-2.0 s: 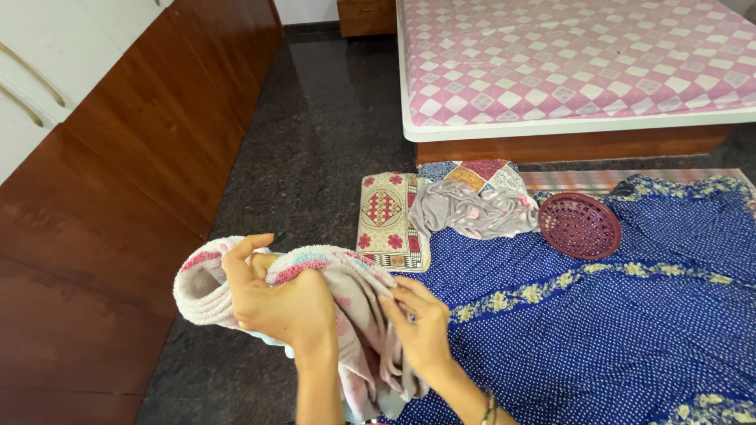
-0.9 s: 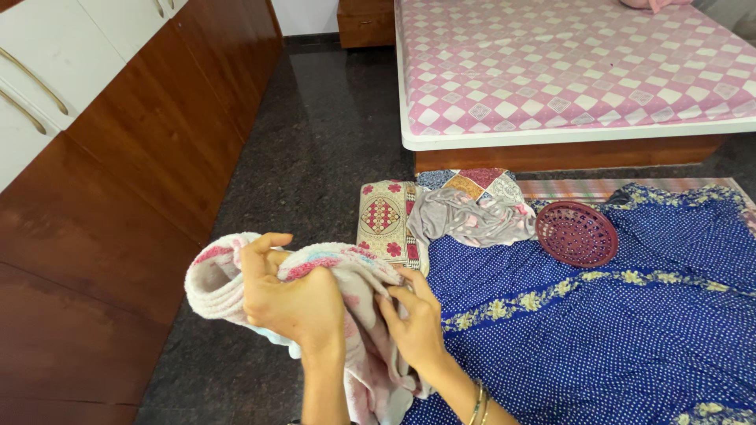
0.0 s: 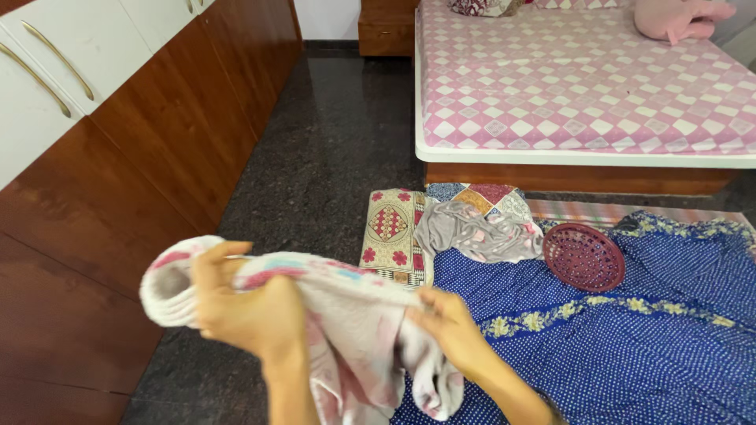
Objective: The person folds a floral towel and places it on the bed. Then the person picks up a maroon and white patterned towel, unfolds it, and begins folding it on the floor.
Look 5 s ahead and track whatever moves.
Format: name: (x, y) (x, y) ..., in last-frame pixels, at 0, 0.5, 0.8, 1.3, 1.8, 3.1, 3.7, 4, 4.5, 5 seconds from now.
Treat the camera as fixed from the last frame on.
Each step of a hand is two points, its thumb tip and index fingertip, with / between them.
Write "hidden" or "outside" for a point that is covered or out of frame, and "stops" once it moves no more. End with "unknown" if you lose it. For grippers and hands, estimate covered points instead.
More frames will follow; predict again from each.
white floral towel: (343, 321) (378, 328) (405, 341) (396, 315) (359, 310) (348, 328) (344, 328) (352, 331) (338, 328) (334, 325)
left hand: (258, 276)/(240, 247) (350, 306)/(353, 240) (378, 288)/(367, 240) (339, 283)/(328, 231) (323, 282)/(310, 247) (310, 303)/(293, 283) (284, 295)/(268, 276) (283, 293)/(275, 267) (289, 293)/(279, 267) (279, 289)/(271, 267)
right hand: (406, 312)/(400, 306) (381, 287)/(386, 284) (385, 304)/(384, 278) (490, 298)/(492, 287) (405, 336)/(407, 326) (372, 333)/(379, 306) (436, 319)/(435, 309) (426, 324)/(450, 313) (372, 300)/(381, 275) (404, 310)/(388, 301)

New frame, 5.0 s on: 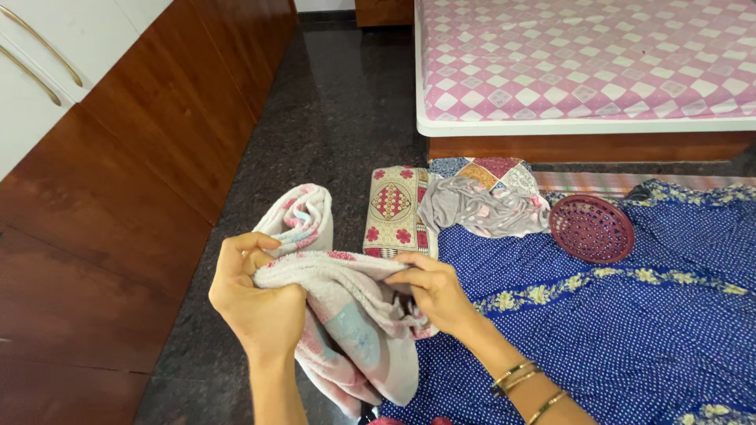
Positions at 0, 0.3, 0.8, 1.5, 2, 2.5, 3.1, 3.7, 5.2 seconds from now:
white floral towel: (340, 302) (344, 300) (352, 303) (354, 297) (358, 295) (424, 341) (401, 313) (375, 309) (363, 317)
left hand: (283, 268)/(273, 246) (288, 265)/(280, 241) (293, 261)/(286, 237) (288, 266)/(280, 235) (274, 255)/(237, 207) (378, 271)/(382, 218) (363, 257)/(355, 236) (309, 272)/(296, 252) (277, 269)/(264, 263)
right hand: (411, 286)/(395, 278) (377, 319)/(380, 301) (417, 279)/(427, 278) (416, 288)/(425, 285) (442, 253)/(436, 260) (370, 273)/(387, 270) (430, 333)/(434, 296) (476, 281)/(479, 270) (458, 329)/(462, 303)

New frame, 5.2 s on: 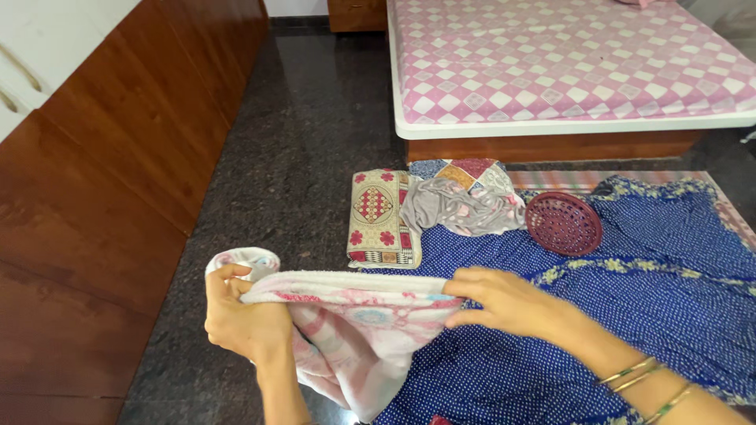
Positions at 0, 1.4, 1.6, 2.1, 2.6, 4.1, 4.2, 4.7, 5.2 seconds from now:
white floral towel: (352, 325) (427, 348) (448, 330) (430, 350) (372, 323) (455, 231) (476, 210) (524, 138) (536, 62)
left hand: (261, 281)/(247, 276) (426, 306)/(433, 317) (445, 326)/(439, 322) (399, 328)/(425, 307) (278, 269)/(269, 236) (327, 174)/(317, 134) (352, 154)/(344, 117) (411, 81)/(402, 52) (437, 23)/outside
right hand: (447, 330)/(448, 304) (431, 320)/(439, 305) (420, 348)/(420, 330) (447, 310)/(445, 314) (463, 320)/(467, 316) (679, 212)/(699, 195) (695, 197)/(714, 183) (704, 104)/(718, 97) (687, 43)/(706, 31)

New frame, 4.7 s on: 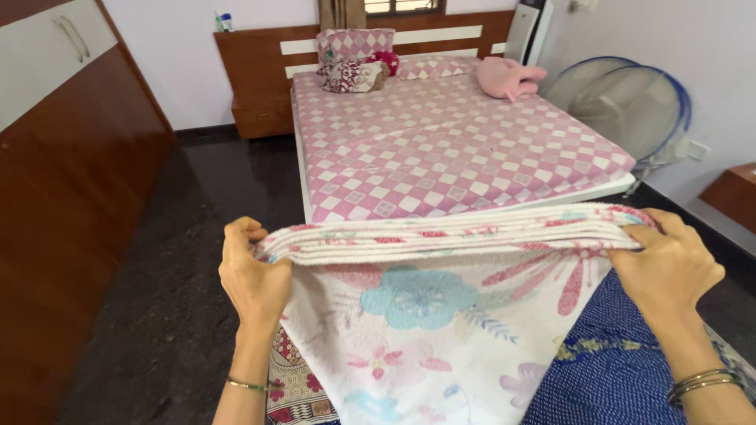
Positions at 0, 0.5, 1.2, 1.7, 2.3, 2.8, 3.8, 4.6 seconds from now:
white floral towel: (431, 319) (429, 200) (412, 75) (397, 150) (406, 185) (404, 204) (422, 192) (419, 186)
left hand: (276, 254)/(254, 226) (308, 165)/(285, 133) (333, 4)/outside (345, 149)/(330, 129) (369, 246)/(345, 249) (366, 234)/(362, 245) (407, 261)/(402, 258) (415, 215)/(397, 210)
right hand: (616, 237)/(627, 231) (573, 156)/(587, 145) (496, 20)/(502, 11) (450, 149)/(453, 128) (487, 266)/(477, 258) (469, 233)/(468, 237) (476, 176)/(483, 173) (450, 219)/(448, 200)

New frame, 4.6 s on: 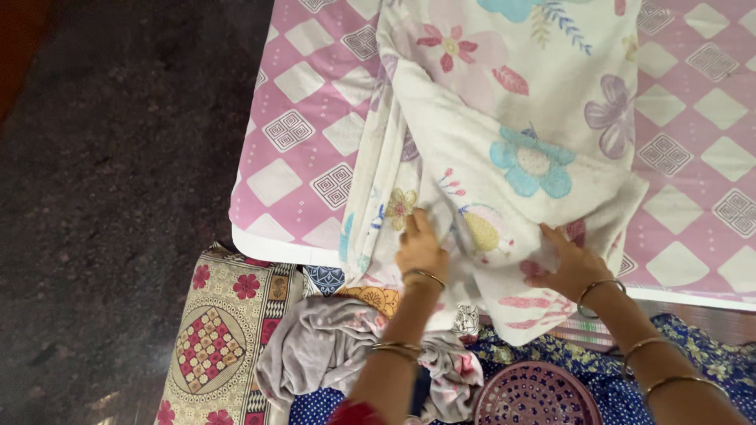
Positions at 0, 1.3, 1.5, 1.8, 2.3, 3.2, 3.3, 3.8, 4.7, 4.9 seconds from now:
white floral towel: (502, 153) (485, 133) (486, 127) (484, 122) (497, 127) (482, 160) (482, 161) (472, 159) (465, 101) (474, 103)
left hand: (456, 244)/(424, 212) (406, 165)/(395, 153) (367, 148)/(345, 131) (362, 191)/(335, 174) (348, 256)/(338, 229) (348, 286)/(342, 271) (338, 292)/(336, 290) (336, 211)/(347, 207) (369, 145)/(348, 142) (389, 122)/(370, 125)
right hand: (524, 285)/(545, 225) (487, 183)/(504, 152) (540, 183)/(542, 171) (486, 207)/(492, 193) (432, 274)/(431, 219) (555, 328)/(533, 291) (567, 344)/(533, 305) (630, 270)/(604, 268) (555, 205)/(559, 216) (575, 195)/(566, 205)

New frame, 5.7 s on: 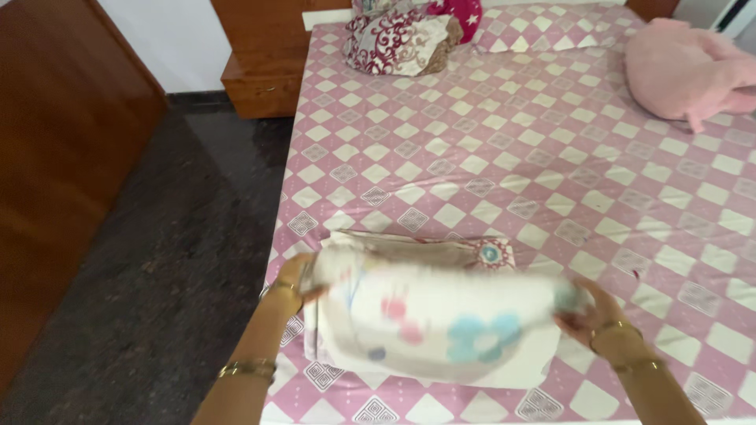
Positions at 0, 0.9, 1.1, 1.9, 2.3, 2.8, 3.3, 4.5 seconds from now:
white floral towel: (431, 313) (418, 265) (418, 265) (418, 265) (418, 265) hidden hidden hidden
maroon and white patterned towel: (399, 42) (399, 42) (399, 42) (399, 42) (399, 42) (399, 42) (399, 42) (381, 21)
left hand: (302, 254)/(308, 252) (332, 316)/(324, 299) (285, 292)/(280, 282) outside/(2, 262) (28, 169)/(36, 163) (148, 20)/(151, 17) outside (299, 14)/outside
right hand: (604, 288)/(603, 281) (440, 313)/(442, 292) (372, 296)/(370, 285) (166, 247)/(167, 242) (167, 185)/(170, 184) (241, 66)/(244, 67) (319, 63)/(323, 65) (364, 18)/(362, 23)

